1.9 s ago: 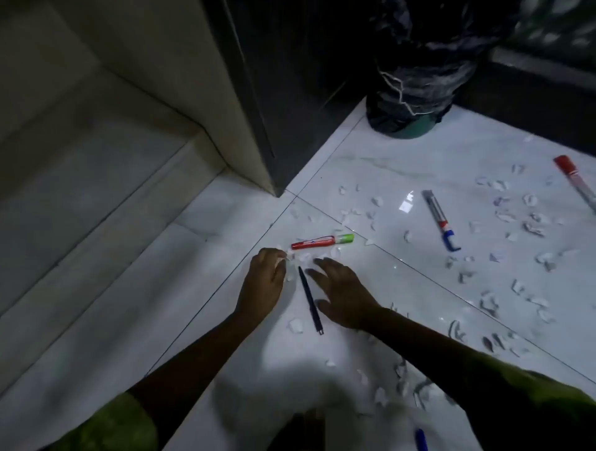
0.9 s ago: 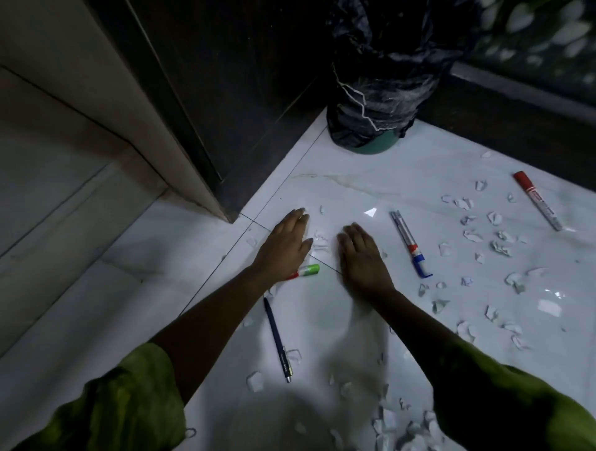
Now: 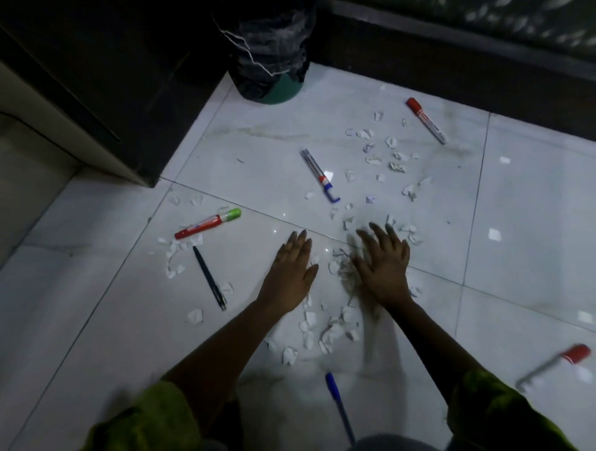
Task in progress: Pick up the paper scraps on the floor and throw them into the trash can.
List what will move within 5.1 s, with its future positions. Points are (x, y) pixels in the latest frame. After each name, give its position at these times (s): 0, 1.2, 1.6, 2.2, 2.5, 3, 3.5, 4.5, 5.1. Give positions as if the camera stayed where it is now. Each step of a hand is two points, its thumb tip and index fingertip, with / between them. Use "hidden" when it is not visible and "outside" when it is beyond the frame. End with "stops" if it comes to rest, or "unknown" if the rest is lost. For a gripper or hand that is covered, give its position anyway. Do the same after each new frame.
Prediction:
black pen: (210, 277) (210, 277) (210, 277) (210, 277) (210, 277) (210, 277) (210, 277) (195, 257) (117, 224)
red correction pen with green cap: (208, 223) (208, 223) (208, 223) (208, 223) (208, 223) (208, 223) (208, 223) (224, 192) (255, 157)
handful of white paper scraps: (337, 327) (356, 235) (358, 155) outside hidden hidden hidden hidden hidden
left hand: (318, 264)/(309, 235) (324, 236)/(312, 253) (319, 125)/(301, 132) outside outside outside (163, 183)/(175, 186) (167, 268)/(178, 261) (106, 237)/(103, 237)
right hand: (354, 253)/(357, 234) (351, 242)/(360, 255) (349, 145)/(354, 154) outside outside outside (232, 185)/(219, 188) (249, 204)/(246, 202) (250, 178)/(251, 168)

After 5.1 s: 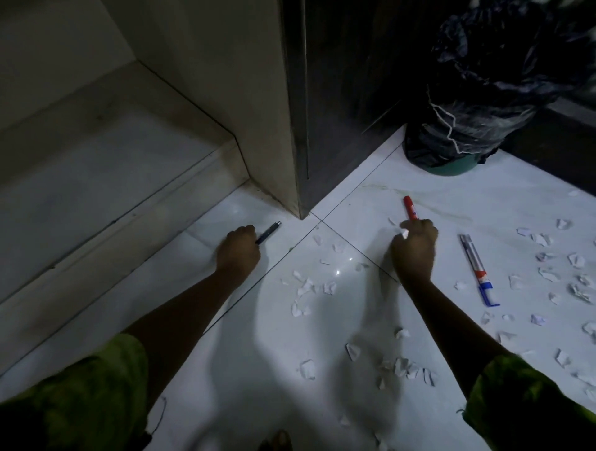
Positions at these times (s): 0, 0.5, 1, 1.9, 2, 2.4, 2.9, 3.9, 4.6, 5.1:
handful of white paper scraps: (307, 290) (307, 290) (308, 303) (359, 308) (356, 309) hidden hidden (512, 72) hidden hidden
handful of white paper scraps: (406, 368) (406, 368) (406, 368) (406, 368) (406, 368) (408, 342) (446, 276) (556, 81) hidden hidden
left hand: (252, 245)/(249, 243) (319, 244)/(320, 232) (309, 259)/(294, 239) (346, 315)/(336, 293) (331, 334)/(310, 310) (393, 326)/(388, 301) (379, 321)/(372, 333) (523, 63)/(529, 66) (519, 2)/(530, 3) (415, 160)/(431, 157)
right hand: (404, 237)/(405, 227) (342, 257)/(337, 242) (346, 263)/(337, 250) (428, 337)/(429, 312) (420, 356)/(440, 323) (400, 342)/(426, 307) (404, 334)/(408, 331) (536, 77)/(547, 79) (564, 15)/(544, 11) (463, 166)/(454, 164)

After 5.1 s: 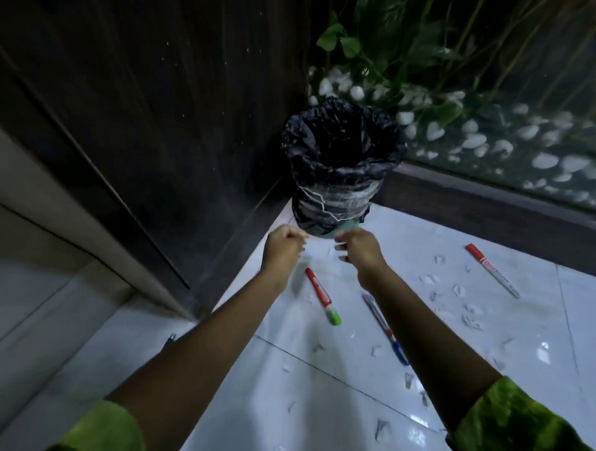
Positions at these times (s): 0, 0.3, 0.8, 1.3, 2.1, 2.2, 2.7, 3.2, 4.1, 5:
handful of white paper scraps: hidden hidden hidden (324, 361) (324, 361) (360, 405) (360, 413) (361, 385) (363, 317) hidden
handful of white paper scraps: hidden hidden hidden hidden (402, 446) (402, 446) (394, 439) (405, 410) (431, 345) hidden
left hand: (296, 242)/(307, 239) (296, 299)/(296, 288) (313, 300)/(313, 298) (313, 346)/(314, 345) (337, 398)/(356, 377) (344, 408)/(358, 388) (372, 433)/(336, 380) (358, 429)/(355, 436) (395, 292)/(382, 299) (311, 104)/(330, 113)
right hand: (341, 237)/(333, 237) (337, 274)/(323, 251) (366, 311)/(357, 316) (376, 366)/(361, 353) (430, 424)/(418, 396) (430, 417)/(421, 385) outside/(408, 414) (379, 416)/(380, 389) (420, 313)/(435, 325) (366, 113)/(353, 111)

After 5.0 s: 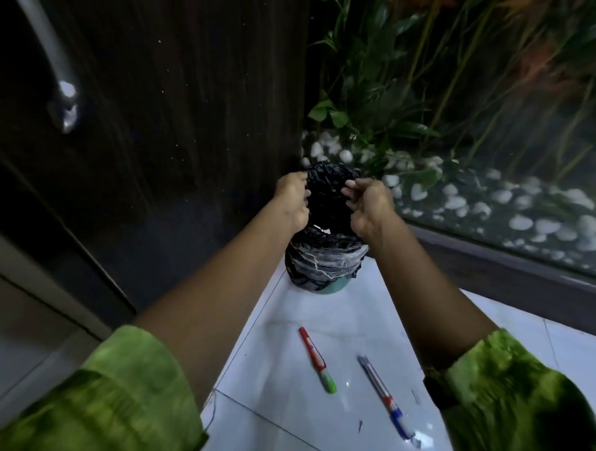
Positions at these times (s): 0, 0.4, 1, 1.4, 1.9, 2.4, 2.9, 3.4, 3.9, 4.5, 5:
left hand: (305, 177)/(322, 184) (341, 223)/(356, 227) (378, 431)/(381, 436) (411, 396)/(416, 394) (461, 422)/(454, 399) outside outside outside outside outside outside
right hand: (355, 183)/(343, 182) (409, 249)/(396, 247) (454, 444)/(433, 420) (475, 410)/(464, 379) outside outside outside outside outside outside outside

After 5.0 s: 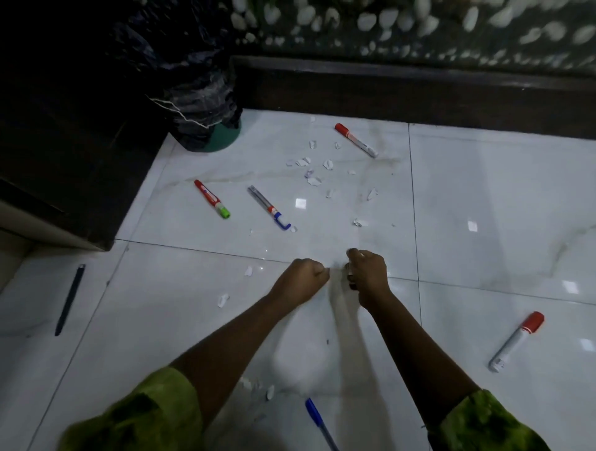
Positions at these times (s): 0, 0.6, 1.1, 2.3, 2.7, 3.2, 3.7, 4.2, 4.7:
handful of white paper scraps: (348, 273) (237, 81) hidden hidden hidden hidden hidden hidden hidden
handful of white paper scraps: (258, 388) (258, 388) (258, 388) (258, 388) (258, 388) hidden hidden hidden (227, 374)
left hand: (328, 266)/(313, 284) (187, 69)/(181, 66) outside (204, 291)/(212, 281) (221, 345)/(205, 323) (233, 354)/(215, 335) (232, 364)/(228, 341) (230, 402)/(227, 367) (222, 378)/(223, 373)
right hand: (351, 257)/(360, 265) (227, 46)/(223, 62) outside (239, 267)/(234, 253) (238, 319)/(240, 324) (234, 327)/(234, 310) (257, 343)/(243, 333) (269, 345)/(247, 339) (271, 337)/(267, 343)

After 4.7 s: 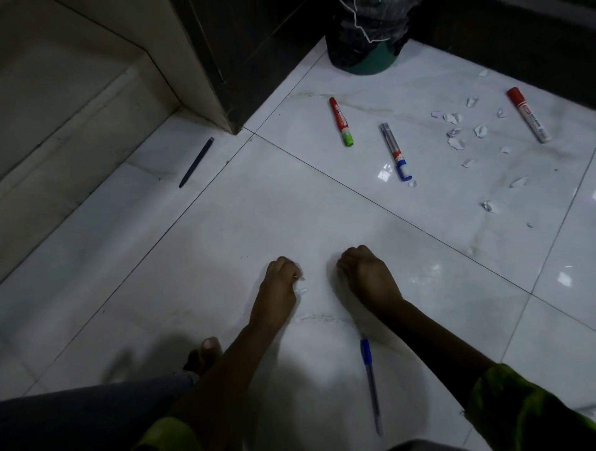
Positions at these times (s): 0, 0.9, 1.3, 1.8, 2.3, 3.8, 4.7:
handful of white paper scraps: (298, 284) (301, 281) (328, 200) outside outside hidden hidden
handful of white paper scraps: hidden (337, 263) (361, 213) outside outside hidden hidden
handful of white paper scraps: (454, 127) (454, 127) (454, 127) hidden hidden hidden (463, 156)
left hand: (294, 285)/(298, 280) (288, 282)/(297, 282) (322, 207)/(324, 202) outside outside (465, 128)/(470, 120) (451, 166)/(461, 161)
right hand: (351, 273)/(345, 275) (342, 267)/(336, 263) (360, 211)/(358, 204) outside outside (476, 130)/(481, 123) (469, 190)/(471, 187)

